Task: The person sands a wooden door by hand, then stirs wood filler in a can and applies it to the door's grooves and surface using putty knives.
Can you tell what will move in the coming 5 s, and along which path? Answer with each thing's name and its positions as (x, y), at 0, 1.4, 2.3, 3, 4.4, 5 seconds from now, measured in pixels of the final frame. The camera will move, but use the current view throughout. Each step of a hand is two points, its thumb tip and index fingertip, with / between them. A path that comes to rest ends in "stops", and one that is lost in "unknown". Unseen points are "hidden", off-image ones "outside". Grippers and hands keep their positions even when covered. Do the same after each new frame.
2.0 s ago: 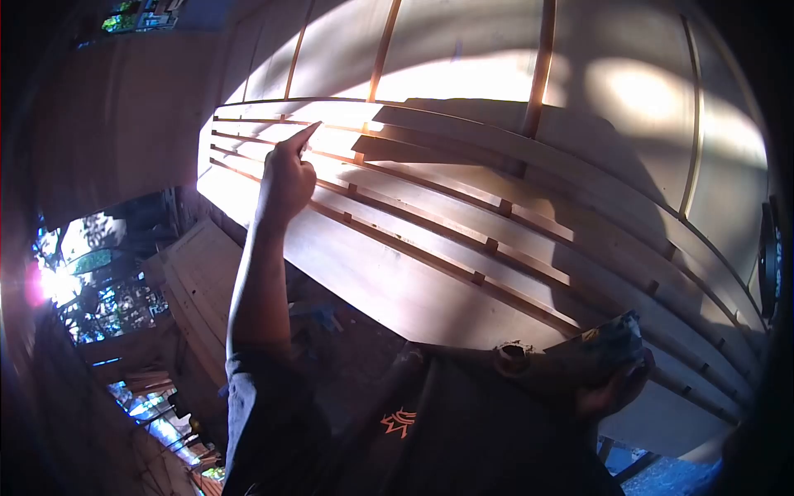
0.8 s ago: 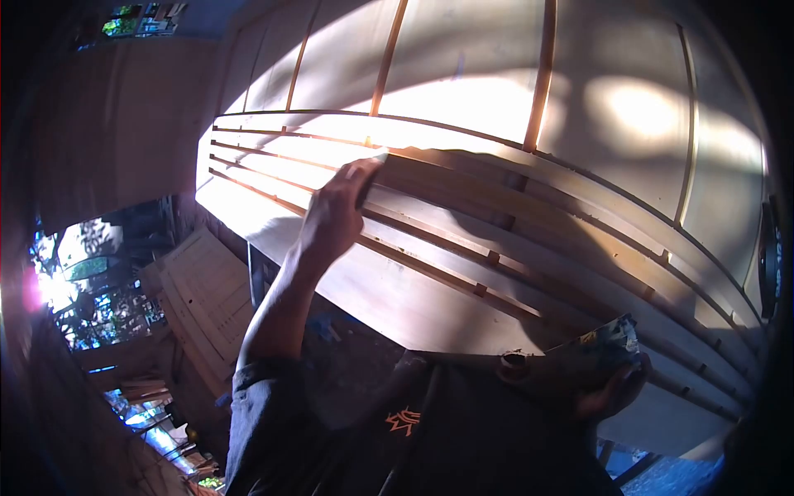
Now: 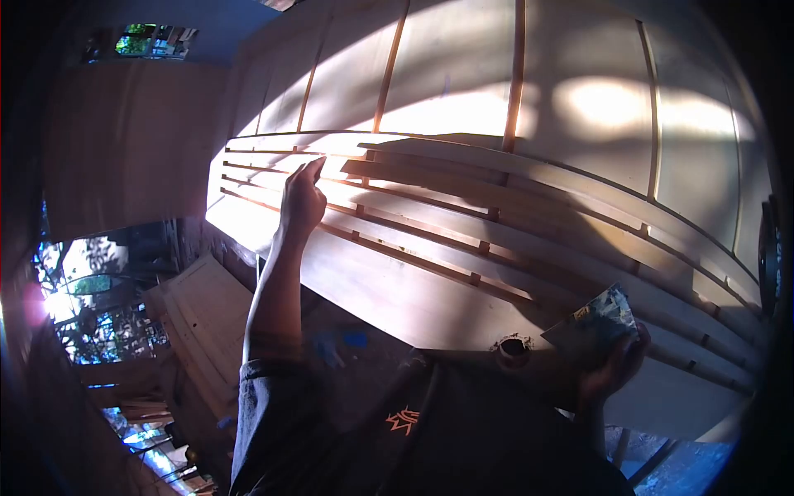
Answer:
dark steel putty knife: (318, 169) (274, 337) (225, 360) (245, 367) (323, 361) (338, 359)
putty knife smeared with yellow filler: (593, 327) (585, 334) (444, 355) (400, 388) stops
left hand: (315, 181)/(328, 157) (253, 331)/(247, 333) (249, 376)/(227, 362) (258, 376)/(236, 361) (296, 383)/(333, 328) (308, 383)/(346, 324)
right hand: (630, 337)/(630, 323) (621, 348)/(623, 321) (450, 325)/(453, 310) (395, 413)/(344, 412) (358, 433)/(361, 420) (364, 433)/(362, 425)

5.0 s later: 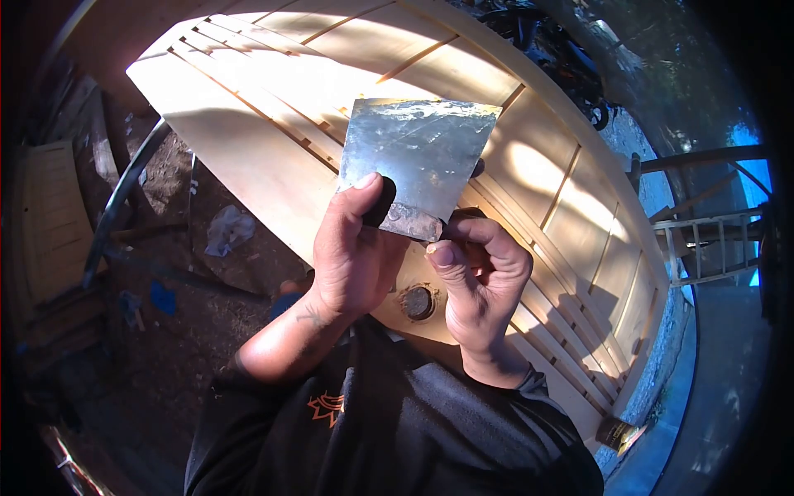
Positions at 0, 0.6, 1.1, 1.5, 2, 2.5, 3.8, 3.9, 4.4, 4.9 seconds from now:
dark steel putty knife: (416, 161) (434, 175) (444, 228) (428, 236) (433, 239) (428, 239) (418, 249) (417, 250) (404, 258) (352, 226)
left hand: (362, 171)/(417, 146) (386, 174)/(446, 160) (384, 241)/(373, 208) (383, 233)/(382, 210) (390, 221)/(392, 199) (384, 223)/(384, 202) (383, 240)/(380, 193) (384, 233)/(383, 194) (377, 238)/(373, 212) (338, 248)/(362, 243)
right hand: (428, 249)/(437, 232) (447, 242)/(477, 212) (497, 206)/(498, 211) (484, 215)/(485, 216) (474, 228)/(487, 219) (469, 227)/(481, 222) (466, 217)/(466, 219) (458, 220)/(459, 224) (444, 232)/(444, 233) (363, 314)/(361, 311)

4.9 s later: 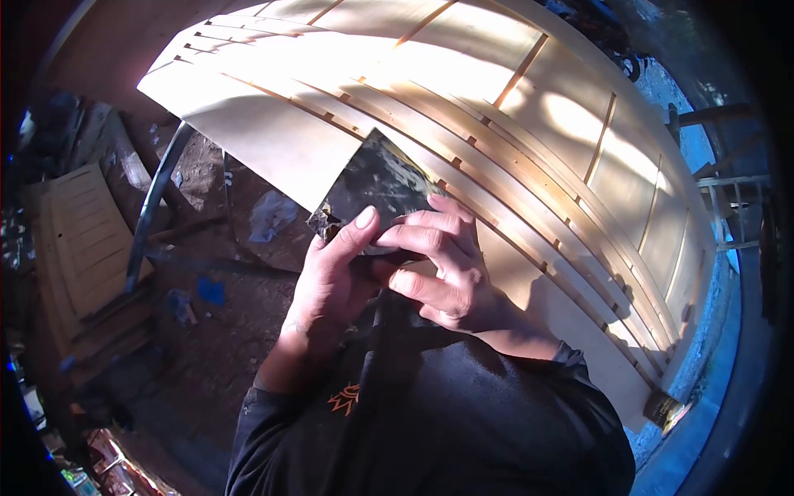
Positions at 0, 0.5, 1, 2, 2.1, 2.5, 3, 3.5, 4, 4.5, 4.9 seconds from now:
dark steel putty knife: (372, 188) (287, 193) (317, 48) (350, 87) (338, 81) (323, 133) (374, 211) (427, 183) (619, 406) (600, 369) (633, 380)
putty knife smeared with yellow filler: (385, 240) (391, 229) (392, 221) (417, 204) (427, 205) (438, 201) (452, 245) (522, 289) (585, 398) (592, 427) (593, 415)
left hand: (359, 212)/(386, 205) (278, 213)/(273, 195) (305, 51)/(317, 47) (323, 75)/(352, 64) (309, 72)/(339, 59) (331, 151)/(366, 121) (351, 197)/(380, 194) (473, 178)/(497, 165) (628, 400)/(638, 387) (608, 366)/(618, 355) (637, 377)/(638, 369)
right hand: (394, 281)/(391, 278) (418, 251)/(434, 194) (416, 234)/(426, 183) (422, 215)/(450, 193) (430, 218)/(461, 200) (462, 222)/(458, 200) (479, 273)/(483, 249) (547, 326)/(544, 303) (606, 416)/(606, 399) (610, 446)/(611, 431) (607, 441)/(610, 424)

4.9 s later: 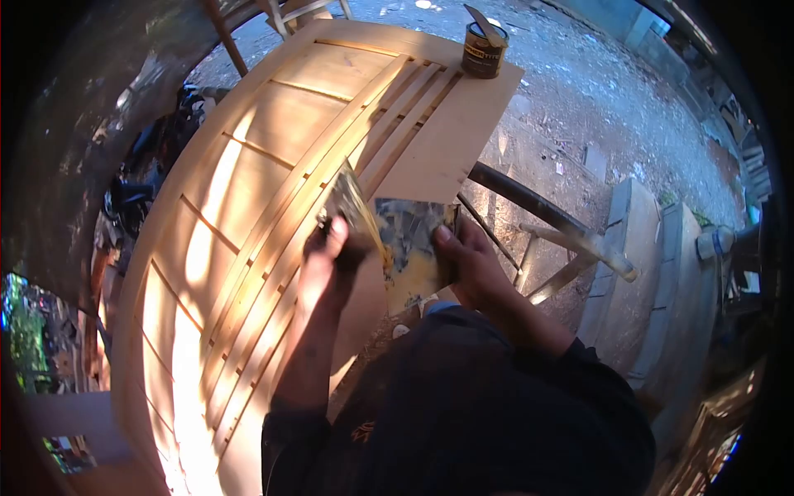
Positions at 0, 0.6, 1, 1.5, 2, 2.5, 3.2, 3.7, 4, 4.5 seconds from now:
dark steel putty knife: (354, 215) (343, 258) (408, 227) (407, 201) (374, 284) (333, 337) (332, 360) (337, 353) (336, 350) (337, 360)
putty knife smeared with yellow filler: (413, 248) (423, 203) (402, 163) (385, 159) (333, 244) (292, 302) (286, 332) (292, 319) (292, 316) (292, 329)
can of wood filler: (483, 52) (483, 52) (483, 52) (483, 52) (478, 57) (414, 179) (391, 212) (390, 218) (390, 223) (393, 209)
round metal can lid: (486, 33) (486, 33) (486, 33) (486, 33) (475, 35) (417, 159) (381, 198) (381, 203) (378, 205) (395, 136)
wooden stirring stick: (484, 25) (484, 25) (484, 25) (484, 25) (468, 18) (354, 173) (339, 238) (337, 249) (337, 244) (361, 118)
left hand: (340, 220)/(342, 207) (329, 261)/(313, 232) (393, 205)/(389, 200) (380, 183)/(380, 192) (338, 277)/(344, 289) (299, 334)/(304, 349) (290, 367)/(300, 377) (300, 355)/(303, 362) (307, 346)/(310, 351) (308, 359)/(314, 366)
right hand: (439, 226)/(424, 219) (453, 206)/(435, 197) (427, 178)/(418, 172) (475, 24)/outside (480, 50)/(470, 16) (457, 181)/(382, 145) (413, 231)/(353, 195) (412, 230)/(364, 200) (412, 230)/(357, 203) (413, 149)/(369, 113)

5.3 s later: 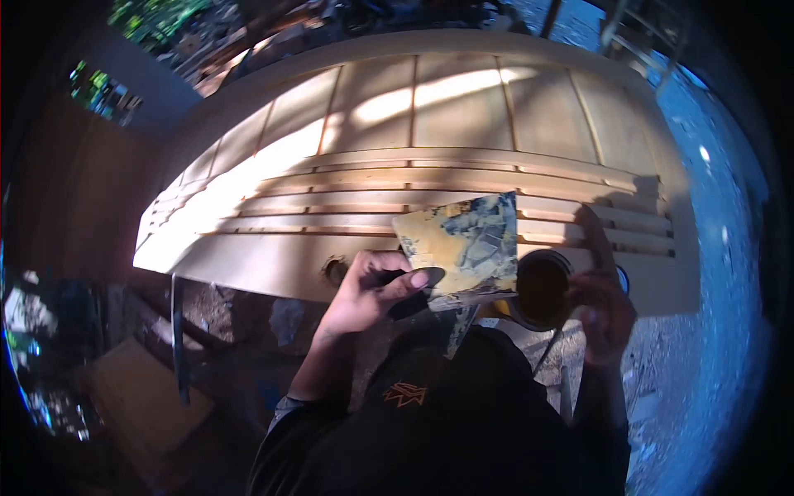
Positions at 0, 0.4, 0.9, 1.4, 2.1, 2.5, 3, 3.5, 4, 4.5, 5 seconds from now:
dark steel putty knife: (449, 326) (475, 298) (540, 292) (546, 305) (525, 243) (551, 229) (562, 261) (539, 247) (524, 245) (604, 303) (637, 323)
putty knife smeared with yellow filler: (462, 248) (553, 258) (583, 303) (562, 332) (567, 345) (576, 343) (551, 355) (585, 342) (598, 340) (617, 333) (653, 345)
wooden stirring stick: (597, 243) (617, 271) stops
left hand: (425, 276)/(416, 291) (457, 289)/(460, 240) (500, 327)/(544, 301) (528, 344)/(565, 333) (535, 237)/(534, 213) (547, 228)/(554, 213) (522, 284)/(567, 274) (548, 225)/(555, 191) (540, 241)/(534, 227) (574, 319)/(585, 330) (628, 331)/(637, 294)
right hand: (586, 309)/(581, 278) (592, 282)/(589, 278) (624, 313)/(613, 301) (591, 324)/(577, 320) (597, 337)/(586, 337) (607, 339)/(597, 332) (583, 338)/(573, 328) (623, 347)/(613, 332) (624, 358)/(619, 340) (612, 366)/(625, 338) (645, 374)/(644, 342)

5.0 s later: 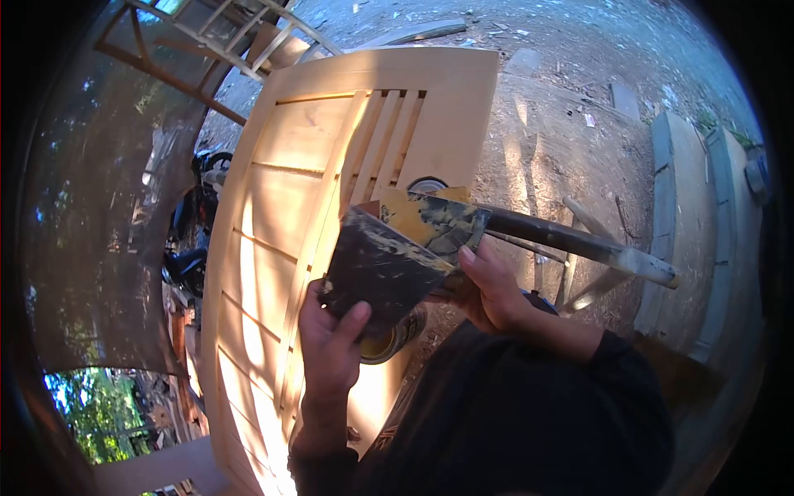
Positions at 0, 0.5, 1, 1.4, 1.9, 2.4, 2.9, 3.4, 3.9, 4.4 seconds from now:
dark steel putty knife: (378, 273) (494, 220) (543, 231) (515, 249) (404, 283) (412, 321) (477, 297) (459, 307) (456, 307) (451, 312)
putty knife smeared with yellow filler: (434, 223) (517, 171) (559, 186) (526, 192) (396, 235) (395, 269) (471, 239) (446, 252) (433, 259) (424, 266)
wooden stirring stick: (370, 210) (370, 210) (423, 201) (353, 195) (311, 274) (301, 274) (286, 358) (270, 366) (324, 355) (346, 367)
left hand: (367, 304)/(346, 271) (470, 270)/(462, 258) (394, 213)/(402, 191) (312, 222)/(311, 212) (344, 347)/(315, 321) (319, 330)/(299, 310) (272, 390)/(260, 350) (331, 358)/(334, 353) (327, 372)/(318, 345) (334, 396)/(330, 390)
right hand: (460, 250)/(438, 227) (509, 232)/(511, 195) (551, 235)/(565, 205) (524, 251)/(535, 213) (413, 282)/(417, 245) (425, 317)/(418, 256) (485, 280)/(487, 242) (466, 288)/(469, 244) (458, 288)/(459, 242) (452, 295)/(450, 242)

